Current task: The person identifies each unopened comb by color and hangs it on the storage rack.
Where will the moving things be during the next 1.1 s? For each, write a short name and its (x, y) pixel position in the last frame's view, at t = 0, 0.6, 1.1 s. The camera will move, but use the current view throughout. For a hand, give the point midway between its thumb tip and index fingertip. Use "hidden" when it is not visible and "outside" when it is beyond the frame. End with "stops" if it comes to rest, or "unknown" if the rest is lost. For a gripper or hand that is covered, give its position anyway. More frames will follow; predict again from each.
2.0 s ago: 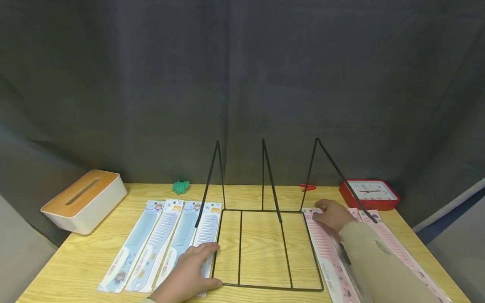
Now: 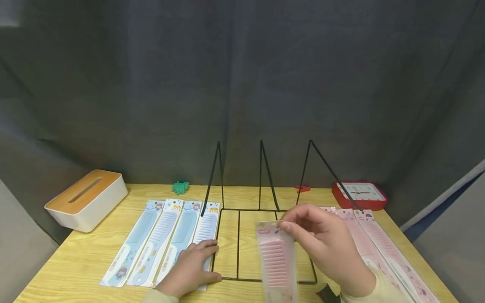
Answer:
pink wide-tooth comb in packet: (277, 265) (272, 252) (259, 192)
right hand: (291, 221) (290, 202) (274, 149)

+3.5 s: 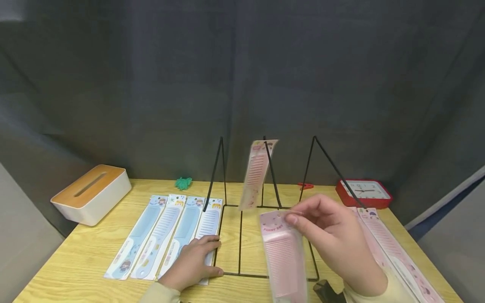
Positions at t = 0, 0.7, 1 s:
pink fine-tooth comb in packet: (285, 261) (264, 188) (265, 184)
right hand: (296, 215) (280, 152) (281, 146)

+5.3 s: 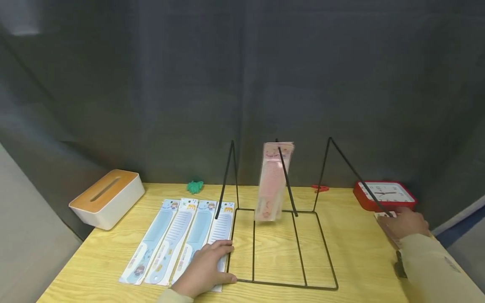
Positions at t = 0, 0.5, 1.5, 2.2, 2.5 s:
pink wide-tooth comb in packet: (388, 231) (373, 236) (308, 260) (276, 193) (275, 192)

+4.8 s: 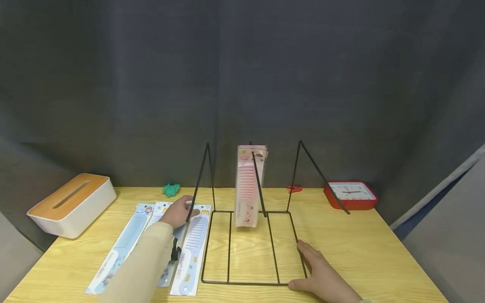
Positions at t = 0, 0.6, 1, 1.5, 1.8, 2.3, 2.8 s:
blue wide-tooth comb in packet: (192, 247) (194, 250) (191, 254) (190, 279) (192, 277) (198, 273) (226, 196)
left hand: (206, 203) (209, 212) (204, 211) (203, 224) (194, 226) (200, 203) (212, 158)

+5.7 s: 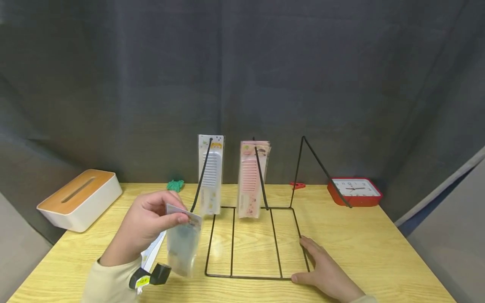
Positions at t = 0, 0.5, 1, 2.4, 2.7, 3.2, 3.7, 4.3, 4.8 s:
blue fine-tooth comb in packet: (183, 241) (192, 251) (208, 205) (211, 179) stops
blue wide-tooth comb in packet: (153, 247) (153, 247) (153, 247) (153, 247) (153, 247) (158, 236) (164, 252) (185, 270) (190, 262)
left hand: (195, 214) (200, 211) (212, 172) (212, 149) (194, 166) (177, 199) (184, 212) (194, 226) (197, 212)

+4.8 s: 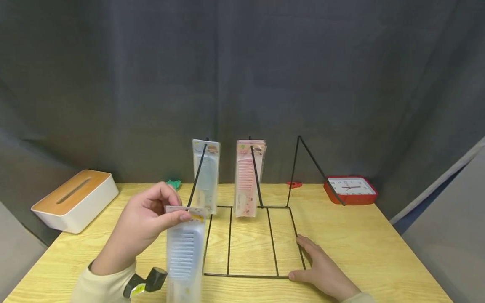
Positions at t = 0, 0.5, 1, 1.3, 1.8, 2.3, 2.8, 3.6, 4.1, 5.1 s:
blue wide-tooth comb in packet: (186, 261) (199, 240) (205, 185) (208, 180) (208, 180) (208, 180) (208, 180) (208, 180) (208, 180) hidden
blue fine-tooth comb in packet: (143, 202) (143, 202) (143, 202) (143, 202) (143, 202) (141, 229) (133, 253) (178, 263) (191, 252) (212, 183)
left hand: (193, 211) (200, 188) (205, 153) (194, 155) (163, 193) (157, 206) (154, 214) (184, 224) (193, 209) (206, 156)

